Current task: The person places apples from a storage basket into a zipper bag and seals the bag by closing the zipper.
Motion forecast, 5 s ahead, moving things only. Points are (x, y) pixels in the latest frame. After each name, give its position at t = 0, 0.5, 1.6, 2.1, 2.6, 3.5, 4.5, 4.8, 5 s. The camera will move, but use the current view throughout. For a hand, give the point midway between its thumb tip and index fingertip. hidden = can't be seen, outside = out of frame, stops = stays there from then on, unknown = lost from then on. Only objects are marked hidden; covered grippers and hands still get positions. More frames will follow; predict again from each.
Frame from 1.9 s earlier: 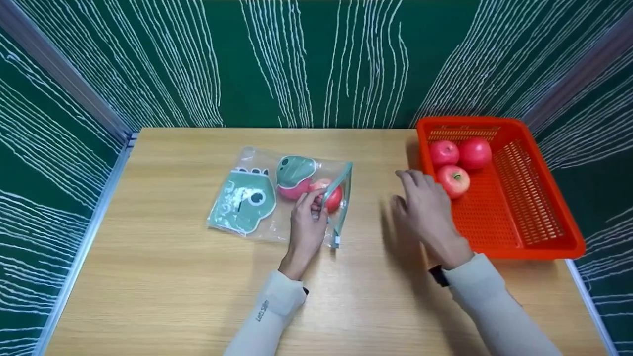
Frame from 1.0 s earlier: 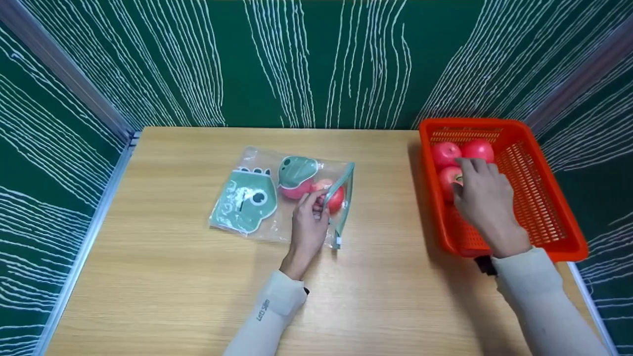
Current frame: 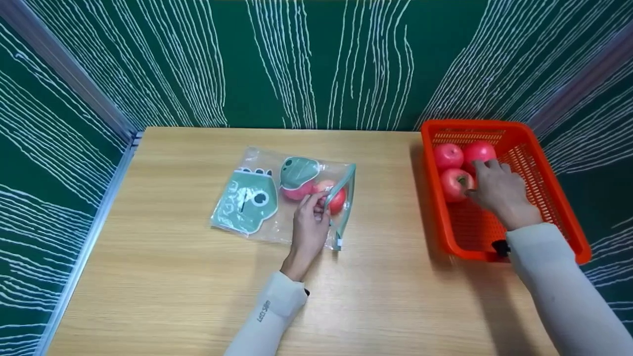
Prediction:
red apple: (456, 184) (453, 184) (450, 182) (452, 182) (458, 179) (442, 174) (385, 198) (371, 204) (365, 204)
right hand: (481, 180) (473, 182) (462, 182) (467, 184) (476, 180) (461, 174) (403, 197) (389, 202) (382, 202)

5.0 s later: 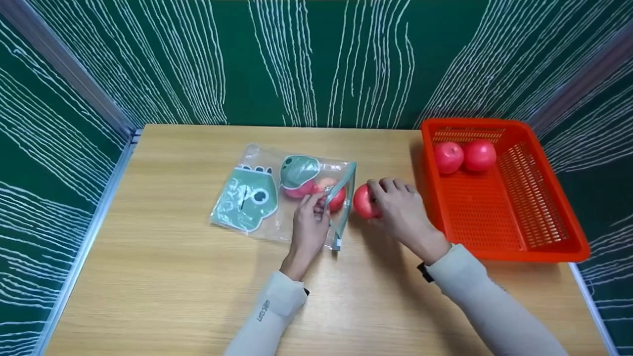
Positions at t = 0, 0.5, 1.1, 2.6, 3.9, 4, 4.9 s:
red apple: (365, 202) (359, 202) (352, 202) (331, 200) stops
right hand: (382, 200) (375, 200) (369, 200) (345, 197) (348, 197) (353, 197) (422, 174)

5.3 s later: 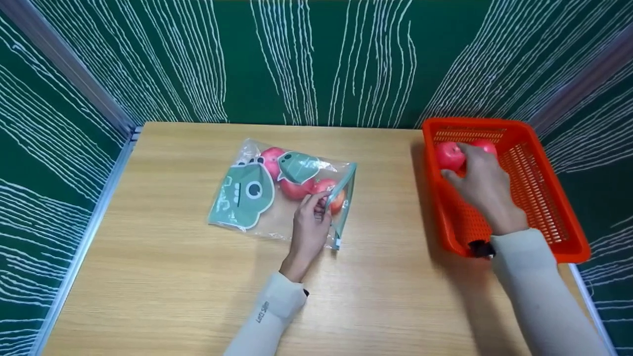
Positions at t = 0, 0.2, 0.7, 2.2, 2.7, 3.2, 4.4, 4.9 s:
red apple: (450, 156) (450, 156) (450, 156) (445, 155) (444, 156) (444, 159) (449, 168) (455, 172)
right hand: (457, 158) (464, 159) (467, 159) (459, 156) (459, 156) (459, 161) (463, 168) (473, 171)

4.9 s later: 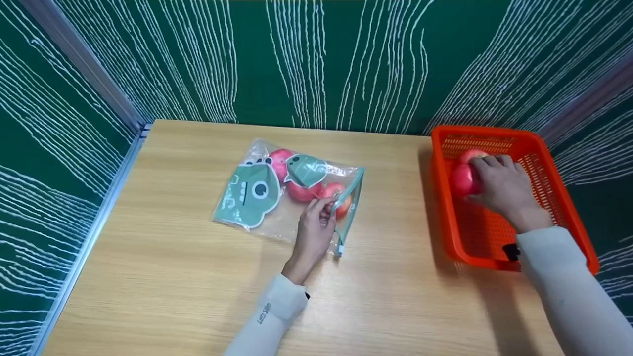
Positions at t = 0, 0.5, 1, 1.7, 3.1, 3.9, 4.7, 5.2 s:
red apple: (464, 180) (464, 178) (446, 180) (400, 200) (363, 206) (353, 206) (342, 204) (335, 200)
right hand: (482, 180) (484, 179) (464, 182) (415, 201) (377, 205) (367, 204) (354, 202) (346, 198)

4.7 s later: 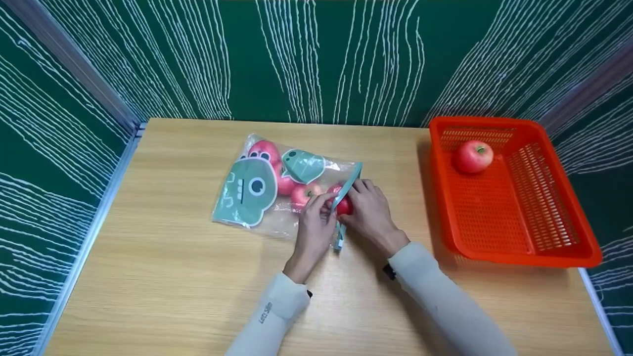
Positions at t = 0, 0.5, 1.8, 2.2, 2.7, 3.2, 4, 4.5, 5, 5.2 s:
right hand: (352, 198) (344, 194) (390, 196) (423, 187) (455, 177) (477, 167) (483, 154) stops

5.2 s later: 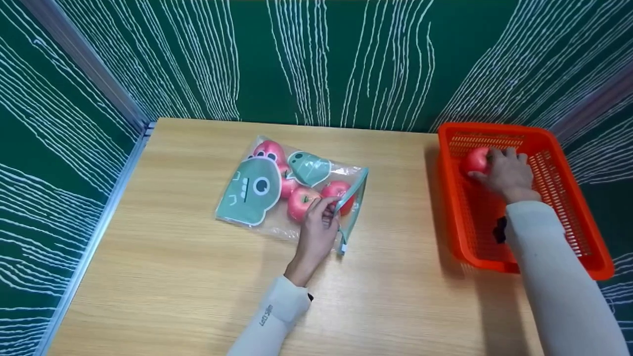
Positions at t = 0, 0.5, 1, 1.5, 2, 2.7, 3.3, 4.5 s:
red apple: (477, 162) (476, 166) (476, 173) (484, 173) (487, 165) (469, 163) (443, 172) (381, 210)
right hand: (490, 162) (491, 166) (488, 173) (495, 175) (500, 165) (487, 162) (459, 171) (396, 210)

